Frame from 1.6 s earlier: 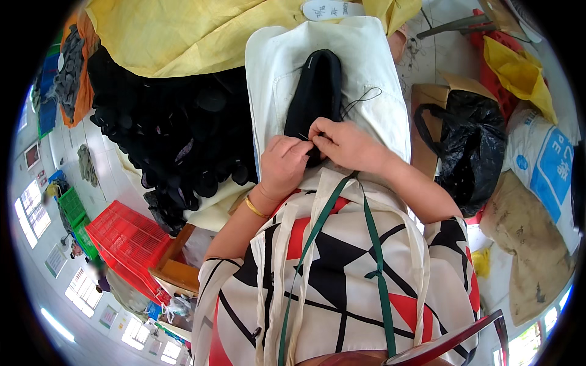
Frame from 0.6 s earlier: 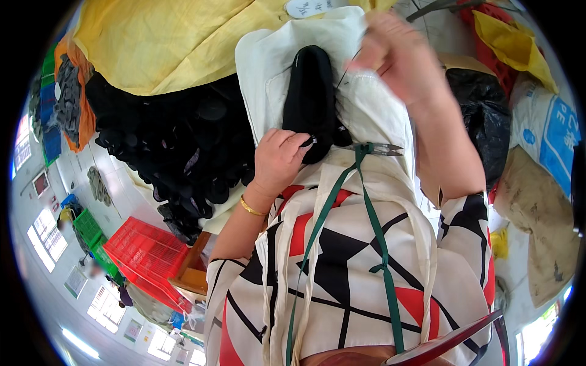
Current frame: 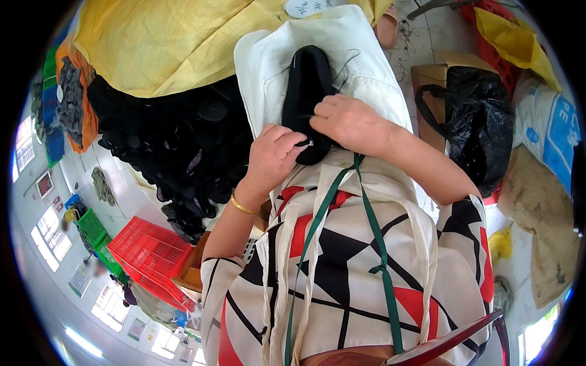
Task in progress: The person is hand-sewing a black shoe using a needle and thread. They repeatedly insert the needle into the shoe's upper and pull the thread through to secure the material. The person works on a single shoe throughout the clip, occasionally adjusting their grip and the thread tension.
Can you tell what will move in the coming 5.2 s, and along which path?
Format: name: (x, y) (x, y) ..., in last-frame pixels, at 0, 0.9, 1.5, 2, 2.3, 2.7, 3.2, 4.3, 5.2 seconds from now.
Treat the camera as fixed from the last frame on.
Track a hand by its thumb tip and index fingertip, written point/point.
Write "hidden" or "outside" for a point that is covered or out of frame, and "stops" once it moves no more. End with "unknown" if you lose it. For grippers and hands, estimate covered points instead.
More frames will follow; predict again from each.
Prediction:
black shoe with bow: (307, 99) (307, 101) (275, 85) (282, 112) (282, 112) (280, 115) (282, 115) (290, 111) (290, 114)
needle with black thread: (309, 116) (320, 88) (379, 71) (393, 83) (306, 72) (284, 69) (279, 78) (317, 96) (377, 85)
left hand: (301, 146)/(302, 139) (305, 150)/(283, 145) (244, 124)/(235, 115) (243, 65)/(240, 65) (262, 94)/(249, 99) (267, 106)/(257, 100) (267, 107)/(259, 97) (269, 87)/(258, 100) (286, 87)/(256, 90)
right hand: (329, 128)/(323, 123) (327, 104)/(328, 102) (390, 73)/(392, 69) (401, 86)/(399, 79) (314, 71)/(308, 59) (283, 97)/(275, 87) (278, 98)/(285, 88) (321, 77)/(329, 88) (377, 90)/(375, 84)

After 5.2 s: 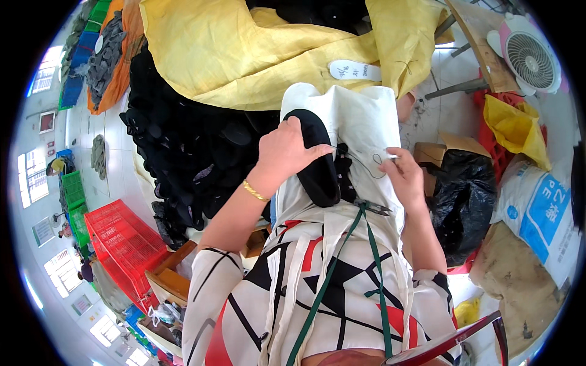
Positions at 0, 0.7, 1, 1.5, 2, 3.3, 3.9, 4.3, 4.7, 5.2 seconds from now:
black shoe with bow: (315, 163) (306, 162) (306, 163) (302, 160) (304, 160) (307, 163) (312, 157) (310, 157) (308, 158) (313, 158)
needle with black thread: (386, 158) (306, 141) (305, 141) (301, 140) (301, 139) (298, 126) (448, 111) (328, 119) (326, 130) (323, 130)
left hand: (319, 141)/(294, 135) (294, 136)/(286, 139) (294, 135)/(284, 142) (295, 134)/(291, 141) (295, 133)/(291, 138) (299, 131)/(298, 134) (302, 132)/(298, 136) (300, 132)/(294, 136) (290, 137)/(280, 141) (303, 147)/(303, 125)
right hand: (385, 162)/(385, 156) (314, 147)/(314, 147) (313, 148)/(314, 147) (309, 150)/(312, 147) (314, 149)/(314, 144) (304, 122)/(304, 122) (464, 107)/(462, 113) (338, 130)/(333, 117) (330, 137)/(333, 136) (321, 137)/(331, 135)

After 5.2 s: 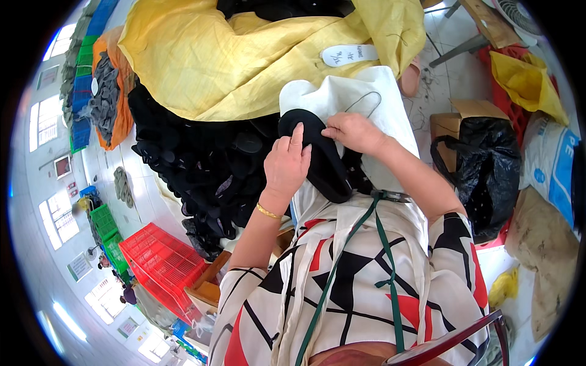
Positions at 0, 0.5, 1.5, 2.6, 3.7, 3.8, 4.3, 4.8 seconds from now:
black shoe with bow: (320, 157) (321, 163) (332, 206) (339, 198) (340, 194) stops
needle with black thread: (325, 126) (301, 101) (348, 186) (369, 193) (379, 161) (419, 152) (455, 150) (494, 174)
left hand: (308, 147)/(302, 126) (307, 144)/(297, 126) (341, 171)/(350, 161) (345, 166)/(342, 168) (343, 171)/(340, 173) (344, 172)/(340, 173) (351, 173)/(348, 161) (352, 169)/(346, 163)
right hand: (324, 133)/(335, 129) (305, 90)/(301, 108) (360, 167)/(363, 188) (378, 191)/(378, 190) (392, 150)/(390, 153) (433, 137)/(434, 141) (466, 143)/(464, 143) (509, 166)/(509, 174)

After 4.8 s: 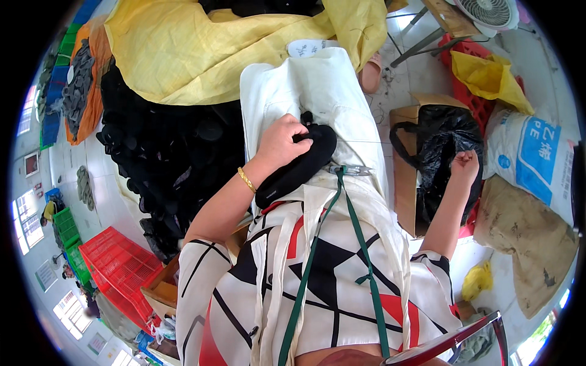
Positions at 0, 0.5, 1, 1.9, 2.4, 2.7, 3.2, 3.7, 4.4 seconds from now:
needle with black thread: (456, 154) (336, 142) (325, 141) (303, 141) (440, 122) (440, 122) (480, 106) (333, 136) (356, 121)
metal thread snips: (350, 170) (350, 170) (350, 170) (350, 170) (350, 170) (350, 170) (350, 170) (350, 170) (361, 178)
left hand: (309, 141)/(304, 136) (306, 134)/(299, 133) (308, 142)/(306, 144) (304, 146)/(303, 148) (307, 141)/(306, 140) (310, 141)/(306, 139) (312, 138)/(309, 138) (307, 134)/(303, 134) (309, 129)/(308, 132)
right hand: (471, 145)/(471, 152) (343, 147)/(346, 142) (330, 155)/(328, 147) (310, 138)/(310, 136) (445, 121)/(443, 120) (450, 122)/(447, 121) (506, 110)/(503, 108) (346, 142)/(345, 135) (360, 172)/(370, 176)

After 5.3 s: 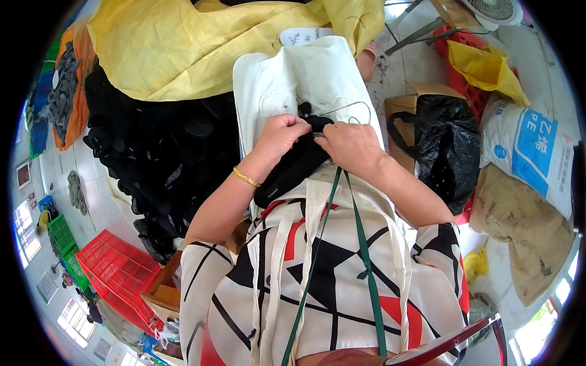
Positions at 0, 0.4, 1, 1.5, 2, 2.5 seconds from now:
black shoe with bow: (295, 163) (294, 163) (299, 163) (301, 159) (286, 143) (280, 151)
needle with black thread: (355, 110) (355, 110) (346, 127) (429, 105) (425, 118) hidden
metal thread snips: (320, 135) (317, 133) (332, 172) stops
left hand: (310, 125)/(309, 129) (311, 126)/(309, 129) (313, 134)/(311, 138) (313, 153)/(300, 150) (291, 163)/(291, 154) (298, 165)/(281, 168)
right hand: (320, 142)/(333, 140) (318, 140)/(331, 139) (344, 145)/(347, 139) (438, 117)/(432, 113) (447, 126)/(444, 118) (317, 145)/(326, 147)

